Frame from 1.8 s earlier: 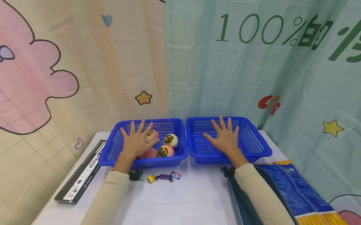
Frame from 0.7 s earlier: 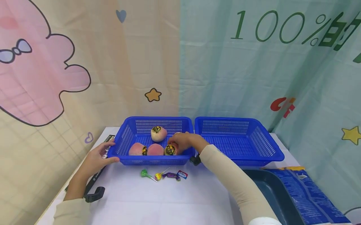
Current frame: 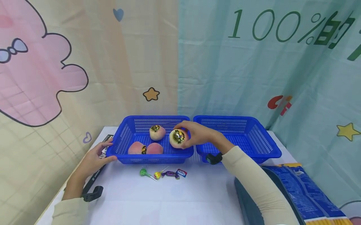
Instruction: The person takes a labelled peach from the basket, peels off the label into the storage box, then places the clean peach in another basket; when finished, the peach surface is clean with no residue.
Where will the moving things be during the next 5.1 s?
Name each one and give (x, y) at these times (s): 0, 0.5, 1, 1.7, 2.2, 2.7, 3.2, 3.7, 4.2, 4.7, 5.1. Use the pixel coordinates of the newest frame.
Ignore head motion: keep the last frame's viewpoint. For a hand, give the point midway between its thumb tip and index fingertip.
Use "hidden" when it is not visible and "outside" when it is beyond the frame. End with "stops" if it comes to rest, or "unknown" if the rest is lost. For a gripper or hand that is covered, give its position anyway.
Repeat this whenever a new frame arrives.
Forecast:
pink and cream peach: (178, 138) (198, 183) (200, 184) (201, 184) (199, 182) (199, 182) (199, 181) (199, 182) (199, 182) (211, 149) (211, 136)
black and gold sticker label: (178, 136) (200, 180) (202, 183) (203, 181) (201, 179) (202, 178) (244, 173) (247, 188) stops
left hand: (113, 150) (112, 150) (112, 150) (189, 181) (198, 184) (197, 184) (197, 183) (197, 183) (198, 184) (209, 151) (211, 136)
right hand: (176, 141) (196, 183) (200, 185) (207, 184) (204, 180) (205, 175) (246, 169) (246, 184) (247, 184) (273, 147) (274, 150)

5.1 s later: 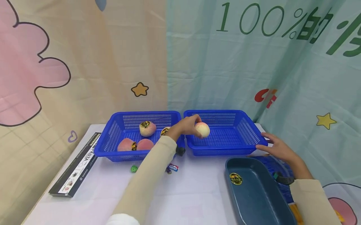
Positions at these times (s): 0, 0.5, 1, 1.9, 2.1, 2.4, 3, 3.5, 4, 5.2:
pink and cream peach: (202, 130) (203, 142) (199, 143) stops
pale cream peach: (166, 132) (166, 132) (166, 132) (166, 135) (162, 128) (171, 137) (189, 176) stops
black and gold sticker label: (165, 131) (165, 131) (165, 131) (164, 132) (162, 125) (174, 134) (191, 173) (193, 172) (192, 172) (195, 160)
left hand: (202, 131) (201, 141) unknown
right hand: (261, 141) (261, 141) (239, 129) (166, 135) (163, 130) (171, 139) (189, 178) (191, 169) (194, 171) (200, 160)

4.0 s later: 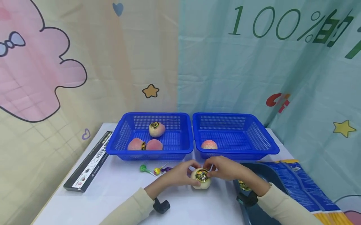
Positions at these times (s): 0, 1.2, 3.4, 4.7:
pale cream peach: (201, 179) (198, 178) (202, 177) (207, 135)
black and gold sticker label: (202, 176) (205, 163) (260, 186) (260, 188)
left hand: (200, 178) (197, 180) (202, 177) (207, 133)
right hand: (204, 174) (211, 164) (257, 177) (268, 143)

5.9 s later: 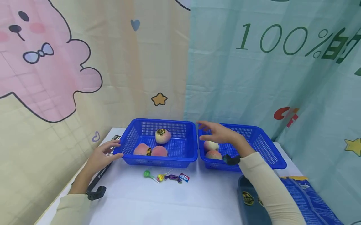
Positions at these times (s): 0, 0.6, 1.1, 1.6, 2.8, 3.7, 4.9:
large pink and cream peach: (159, 152) (158, 152) (158, 147) (190, 160) (202, 189) stops
black and gold sticker label: hidden hidden hidden hidden (205, 189) (201, 185) (254, 212)
left hand: (119, 150) (117, 153) (117, 153) (117, 153) (199, 191) stops
right hand: (197, 131) (155, 154) (154, 147) (186, 159) (200, 180) (203, 183) (255, 205)

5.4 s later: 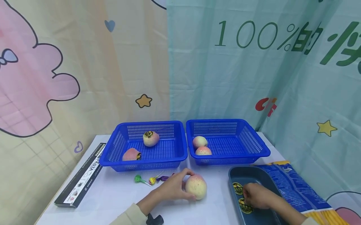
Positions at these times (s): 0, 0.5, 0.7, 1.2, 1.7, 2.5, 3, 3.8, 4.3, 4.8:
large pink and cream peach: (196, 187) (206, 170) (215, 143) (220, 149) stops
black and gold sticker label: (139, 156) (139, 156) (139, 156) (139, 156) (139, 156) (139, 156) (139, 156) hidden hidden (130, 156)
left hand: (194, 188) (205, 170) (215, 145) (221, 150) (211, 144) (106, 156) stops
right hand: (245, 201) (257, 151) (261, 149) (262, 149) (263, 148) (183, 127) (130, 147) (128, 156) (129, 158) (133, 152)

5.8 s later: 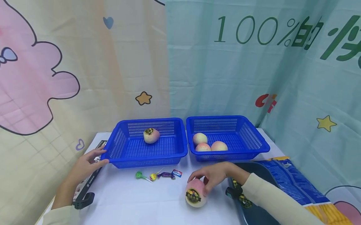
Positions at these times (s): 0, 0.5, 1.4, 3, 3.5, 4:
large pink and cream peach: (196, 193) (197, 185) (198, 182) (197, 183) (202, 174) (215, 129)
black and gold sticker label: (193, 196) (196, 183) (200, 177) hidden (261, 198) (261, 198)
left hand: (105, 156) (132, 158) (196, 182) (197, 183) (202, 173) (216, 129)
right hand: (194, 189) (199, 179) (202, 175) unknown

